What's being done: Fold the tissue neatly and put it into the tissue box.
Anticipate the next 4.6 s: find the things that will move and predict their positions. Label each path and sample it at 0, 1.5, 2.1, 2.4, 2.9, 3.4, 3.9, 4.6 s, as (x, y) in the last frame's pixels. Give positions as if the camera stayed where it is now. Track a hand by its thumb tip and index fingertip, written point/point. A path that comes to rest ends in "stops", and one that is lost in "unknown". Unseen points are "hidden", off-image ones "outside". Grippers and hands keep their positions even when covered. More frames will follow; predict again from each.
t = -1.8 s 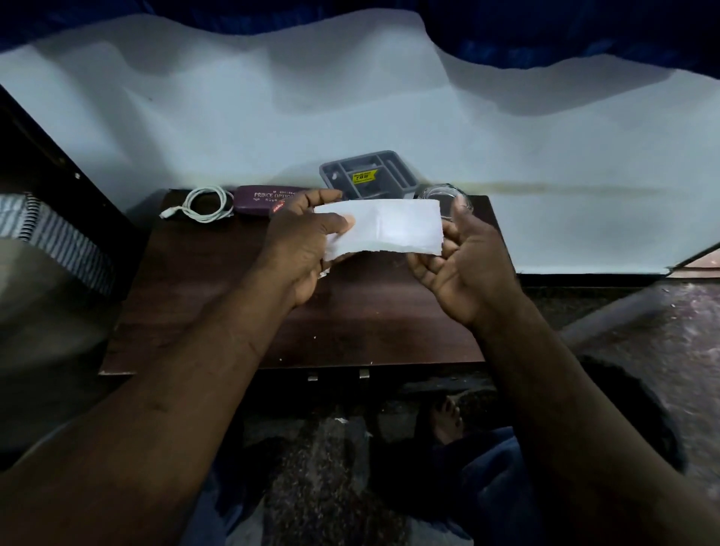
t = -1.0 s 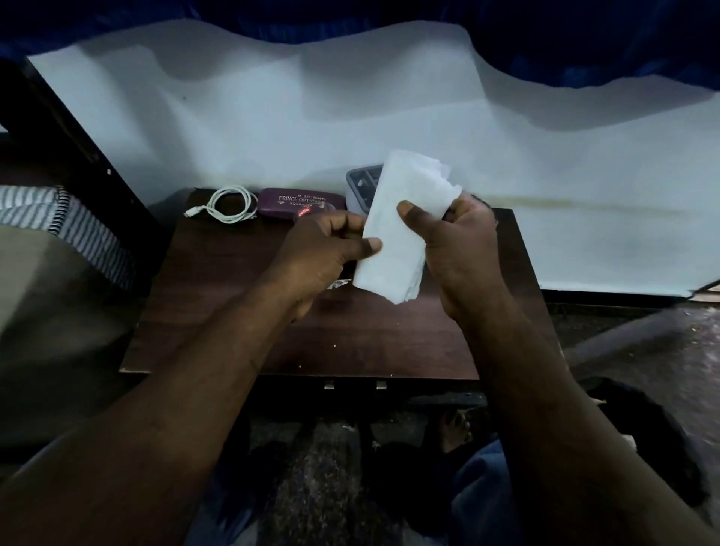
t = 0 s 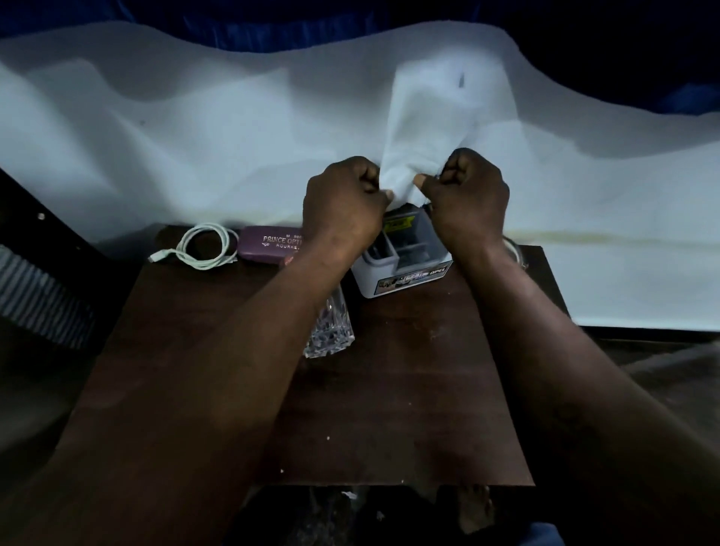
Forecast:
white folded tissue: (425, 133) (398, 158) (404, 174) (401, 178) (404, 178) (400, 182) (405, 183) (410, 185)
left hand: (393, 189)/(383, 186) (382, 174)/(367, 178) (399, 198)/(381, 201) (390, 197)/(376, 190) (391, 200)/(383, 200) (382, 200)/(368, 195) (372, 207)/(367, 196) (371, 212)/(369, 219)
right hand: (418, 173)/(444, 188) (407, 196)/(422, 191) (413, 193)/(427, 203) (408, 196)/(424, 202) (405, 196)/(425, 202) (425, 205)/(437, 210) (421, 237)/(435, 230) (416, 271)/(446, 266)

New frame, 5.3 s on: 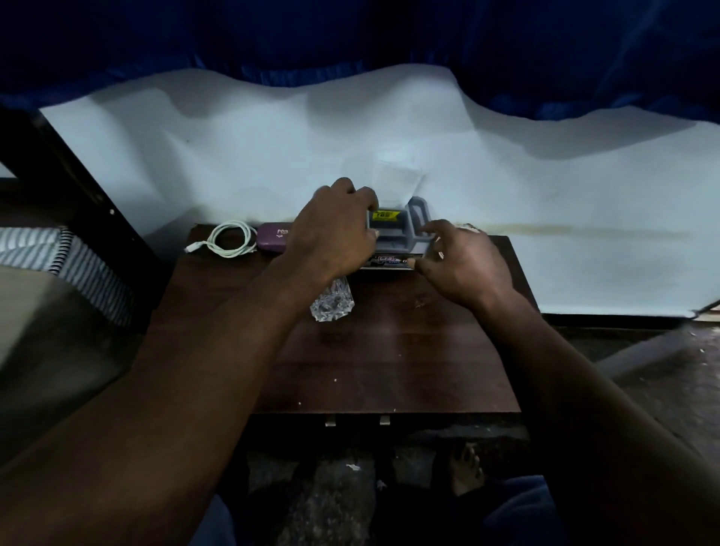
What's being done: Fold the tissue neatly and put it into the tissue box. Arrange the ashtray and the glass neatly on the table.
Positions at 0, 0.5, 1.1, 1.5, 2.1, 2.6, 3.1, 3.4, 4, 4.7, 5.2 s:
round glass ashtray: (458, 249) (458, 249) (465, 246) (463, 246) (480, 255) (477, 255) (496, 269) (496, 269) (496, 269) (496, 269) (472, 258)
clear drinking glass: (332, 297) (332, 297) (332, 297) (332, 297) (332, 297) (332, 297) (332, 297) (332, 297) (308, 265) (447, 284) (504, 218)
left hand: (373, 230)/(373, 204) (403, 284)/(400, 256) (452, 305)/(455, 270) (459, 305)/(449, 266) (477, 318)/(475, 263) (473, 319)/(470, 264) (419, 294)/(406, 275) (376, 309)/(360, 271) (349, 296)/(347, 283) (454, 287)/(453, 228) (485, 286)/(477, 256)
right hand: (412, 258)/(425, 226) (428, 290)/(449, 268) (453, 264)/(490, 230) (452, 256)/(475, 240) (501, 237)/(466, 257) (475, 253)/(469, 265) (437, 293)/(455, 282) (382, 324)/(396, 301) (385, 319)/(400, 296) (427, 304)/(446, 263) (476, 226)/(511, 204)

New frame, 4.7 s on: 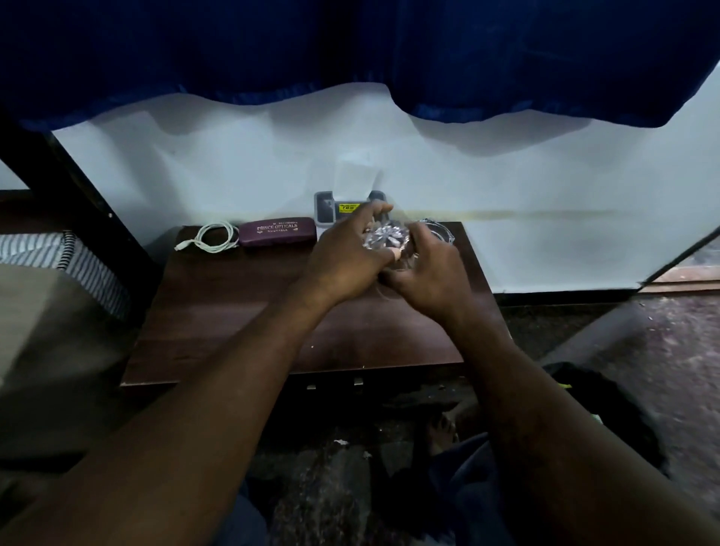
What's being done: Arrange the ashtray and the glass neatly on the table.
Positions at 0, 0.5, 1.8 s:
clear drinking glass: (389, 250) (444, 201) (436, 210)
left hand: (398, 254)/(395, 208) (434, 259)/(428, 236) (441, 253)/(436, 242)
right hand: (377, 269)/(395, 238) (424, 210)/(453, 190) (428, 229)/(464, 211)

